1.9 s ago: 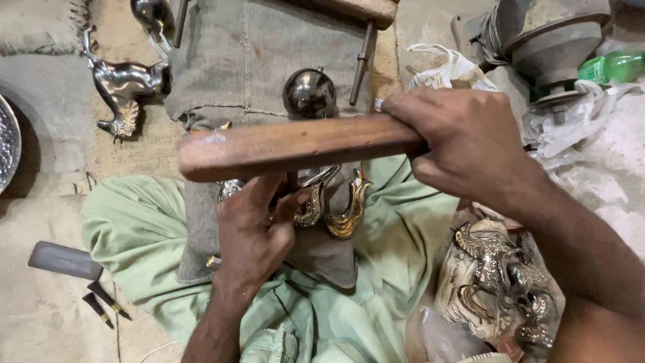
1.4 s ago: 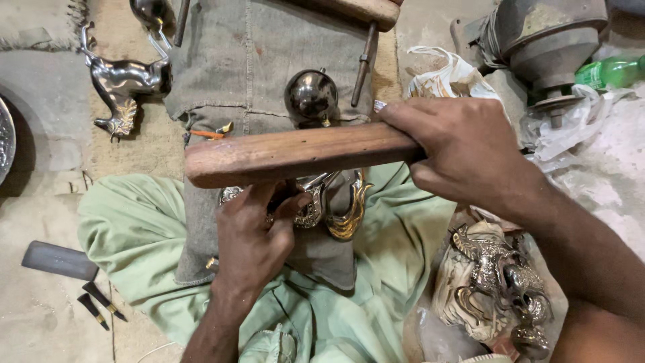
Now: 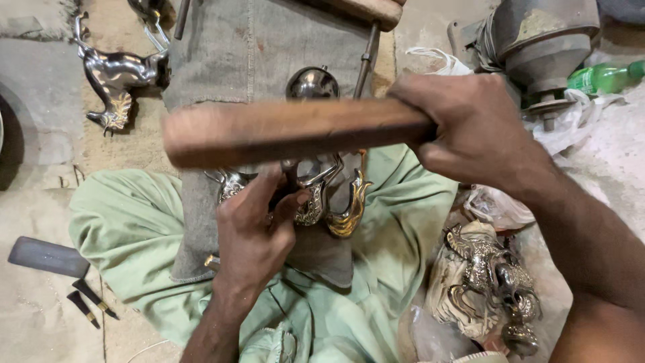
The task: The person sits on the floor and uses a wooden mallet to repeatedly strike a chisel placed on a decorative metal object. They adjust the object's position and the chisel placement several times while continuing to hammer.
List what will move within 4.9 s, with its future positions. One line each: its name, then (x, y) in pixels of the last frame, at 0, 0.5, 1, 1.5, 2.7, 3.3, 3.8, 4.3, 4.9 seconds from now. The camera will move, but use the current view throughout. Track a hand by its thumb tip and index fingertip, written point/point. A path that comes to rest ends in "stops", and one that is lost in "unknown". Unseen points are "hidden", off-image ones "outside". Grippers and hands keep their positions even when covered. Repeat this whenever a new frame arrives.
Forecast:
wooden mallet: (317, 129) (321, 137) (324, 136) (429, 108) (499, 224) (554, 248) (511, 230) (470, 236) (517, 210)
dark metal chisel: (290, 175) (291, 177) (291, 177) (265, 175) (346, 216) (346, 214) (344, 216) (341, 216) (345, 186)
left hand: (297, 195)/(293, 152) (296, 195)/(291, 152) (299, 195)/(292, 163) (279, 199)/(277, 149) (324, 220)/(368, 209) (315, 218)/(361, 208) (314, 220)/(360, 211) (309, 216)/(349, 210) (329, 204)/(366, 167)
right hand: (405, 138)/(392, 108) (406, 128)/(385, 106) (421, 144)/(397, 114) (417, 191)/(443, 154) (442, 243)/(478, 224) (441, 238)/(470, 218) (450, 252)/(471, 237) (456, 253)/(488, 236) (471, 241)/(510, 224)

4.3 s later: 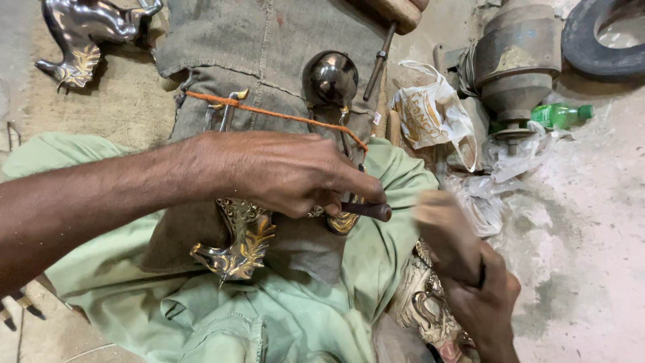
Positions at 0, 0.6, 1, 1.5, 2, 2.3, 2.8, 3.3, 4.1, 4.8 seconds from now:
wooden mallet: (453, 242) (497, 221) (517, 181) (508, 199) (508, 200) (553, 216) (538, 210) (483, 215) (449, 223) (509, 151)
dark metal chisel: (357, 209) (360, 179) (362, 190) (359, 192) (360, 192) (361, 192) (362, 192) (361, 193) (362, 197) (363, 172)
left hand: (322, 206)/(365, 203) (341, 196)/(384, 162) (333, 200)/(376, 179) (327, 194)/(386, 185) (320, 193)/(384, 182) (319, 190)/(384, 182) (327, 194)/(384, 185) (343, 205)/(382, 193) (341, 204)/(377, 194) (339, 181)/(385, 157)
right hand: (440, 258)/(470, 243) (455, 247)/(489, 233) (443, 214)/(465, 198) (444, 217)/(464, 205) (457, 214)/(478, 208) (460, 214)/(481, 207) (456, 222)/(474, 212) (455, 232)/(468, 222) (458, 241)/(478, 222) (450, 200)/(480, 170)

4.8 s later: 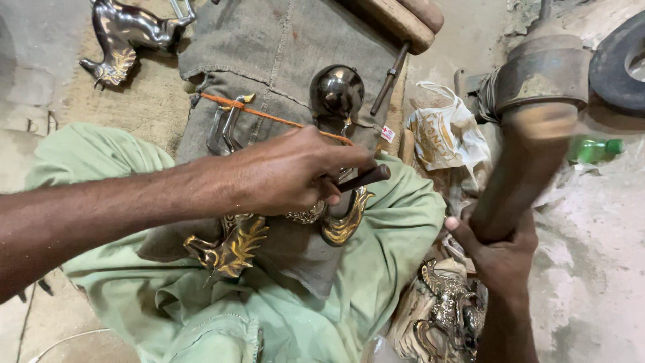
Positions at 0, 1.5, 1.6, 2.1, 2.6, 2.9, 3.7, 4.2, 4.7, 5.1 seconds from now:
wooden mallet: (516, 176) (534, 217) (444, 219) (515, 232) (458, 233) (503, 242) (507, 233) (443, 231) (440, 233) (550, 271)
dark metal chisel: (356, 182) (355, 187) (356, 187) (357, 190) (360, 195) (368, 182) (362, 190) (365, 193) (366, 196) (367, 198)
left hand: (331, 188)/(379, 168) (333, 197)/(372, 180) (336, 197)/(366, 182) (337, 206)/(376, 188) (341, 208)/(371, 193) (348, 202)/(380, 184) (342, 205)/(369, 184) (344, 205)/(364, 187) (345, 201)/(375, 195) (343, 206)/(372, 195)
right hand: (451, 222)/(486, 194) (441, 243)/(469, 226) (440, 244)/(471, 227) (441, 255)/(475, 234) (437, 251)/(467, 242) (440, 252)/(466, 244) (437, 248)/(458, 234) (433, 244)/(466, 233) (428, 243)/(456, 236) (434, 251)/(450, 250)

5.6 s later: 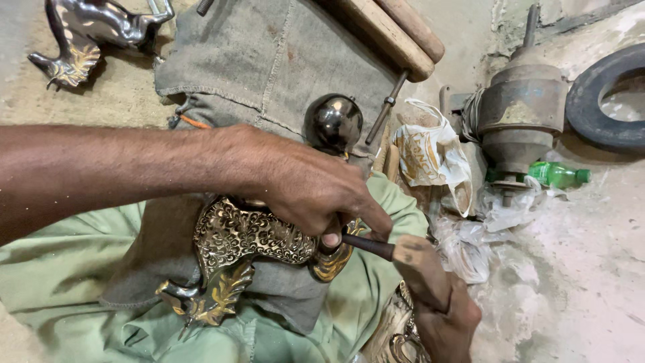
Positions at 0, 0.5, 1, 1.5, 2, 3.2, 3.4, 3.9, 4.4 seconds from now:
wooden mallet: (425, 274) (452, 276) (458, 261) (420, 253) (388, 244) (397, 244) (394, 243) (367, 237) (415, 250)
dark metal chisel: (360, 242) (362, 241) (394, 198) (362, 224) (365, 220) (349, 251) (349, 250) (346, 246) (350, 245)
left hand: (339, 250)/(372, 244) (338, 248)/(370, 236) (374, 224)/(431, 194) (342, 238)/(378, 225) (352, 253)/(391, 208) (325, 260)/(362, 244) (325, 260)/(363, 243) (329, 255)/(366, 237) (329, 250)/(368, 237)
right hand: (410, 278)/(440, 277) (420, 282)/(440, 278) (406, 283)/(431, 275) (388, 284)/(411, 274) (364, 289)/(391, 263) (360, 277)/(388, 259) (354, 273)/(379, 259) (359, 270)/(382, 259) (365, 272)/(385, 259)

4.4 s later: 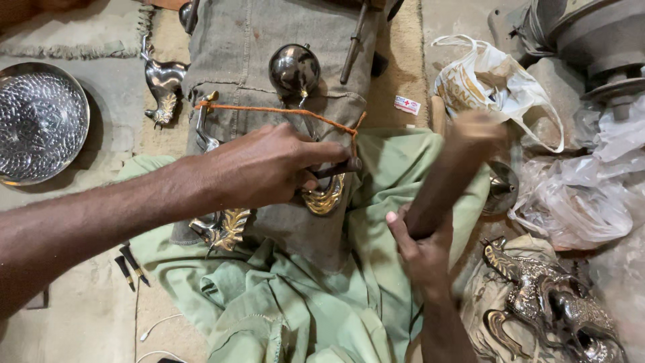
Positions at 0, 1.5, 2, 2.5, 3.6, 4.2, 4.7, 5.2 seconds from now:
wooden mallet: (445, 179) (428, 182) (435, 187) (443, 188) (451, 204) (441, 213) (502, 219) (480, 226)
left hand: (311, 177)/(348, 159) (316, 172)/(344, 154) (317, 173)/(341, 157) (316, 174)/(339, 158) (316, 179)/(339, 162) (313, 176)/(335, 162) (313, 172)/(335, 166) (316, 176)/(345, 170)
right hand: (389, 213)/(412, 198) (401, 224)/(422, 198) (415, 213)/(430, 209) (417, 206)/(435, 195) (421, 225)/(439, 220) (422, 238)/(440, 230) (418, 241)/(446, 217) (417, 250)/(445, 229)

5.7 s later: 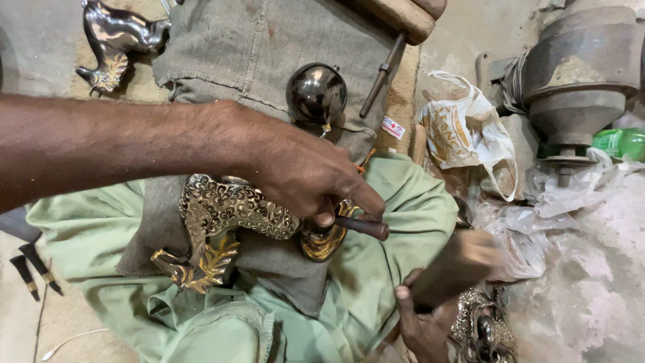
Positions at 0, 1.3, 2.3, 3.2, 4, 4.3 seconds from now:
wooden mallet: (448, 274) (435, 256) (394, 178) (452, 214) (401, 218) (426, 218)
dark metal chisel: (355, 225) (369, 199) (345, 188) (348, 193) (349, 197) (351, 199)
left hand: (325, 224)/(378, 230) (343, 210)/(388, 203) (319, 205)/(369, 177) (320, 209)/(373, 186) (325, 208)/(377, 194) (326, 211)/(376, 196)
right hand: (397, 286)/(419, 271) (390, 281)/(412, 274) (393, 221)/(418, 197) (399, 230)/(427, 211) (397, 242)/(422, 232) (402, 240)/(418, 239)

